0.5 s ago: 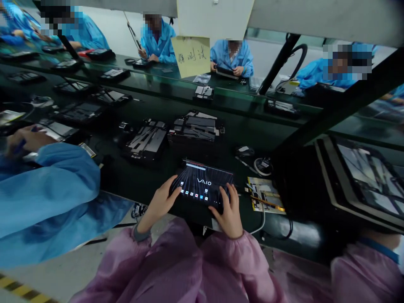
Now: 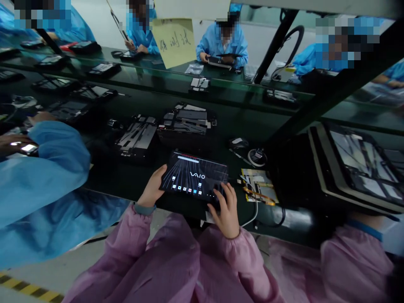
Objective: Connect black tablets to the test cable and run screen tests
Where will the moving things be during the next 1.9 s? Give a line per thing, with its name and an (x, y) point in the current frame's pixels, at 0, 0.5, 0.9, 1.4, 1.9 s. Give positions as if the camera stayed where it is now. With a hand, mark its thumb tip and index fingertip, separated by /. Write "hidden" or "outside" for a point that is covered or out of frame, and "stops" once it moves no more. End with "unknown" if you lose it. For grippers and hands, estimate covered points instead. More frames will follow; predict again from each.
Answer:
right hand: (211, 203)/(213, 190) (219, 207)/(216, 196) (218, 209)/(214, 198) (197, 199)/(196, 186) (204, 189)/(202, 177)

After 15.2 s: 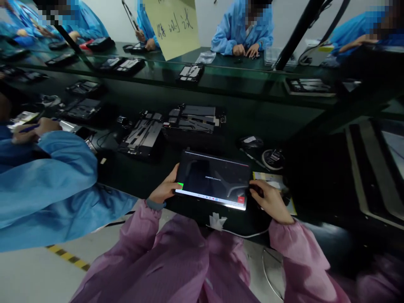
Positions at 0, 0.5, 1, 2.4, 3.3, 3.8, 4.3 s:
black test cable: (264, 190) (265, 191) (275, 220) stops
clear protective film: hidden hidden hidden (208, 177) (207, 190) hidden hidden
right hand: (251, 189)/(248, 185) (254, 189)/(252, 190) (253, 215)/(250, 200) (209, 179)/(206, 165) (214, 210)/(209, 213) (230, 276)/(222, 279) (209, 184)/(216, 170)

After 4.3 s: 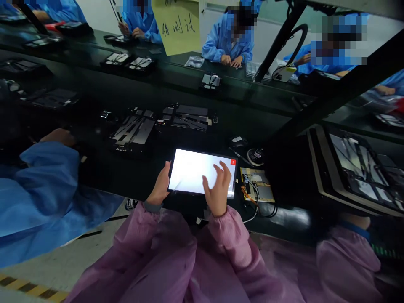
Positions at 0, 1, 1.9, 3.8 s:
left hand: (168, 161)/(177, 161) (167, 160)/(177, 161) (176, 164)/(176, 160) unknown
right hand: (205, 177)/(212, 164) (211, 188)/(213, 174) (189, 159)/(187, 149) (194, 180)/(197, 166)

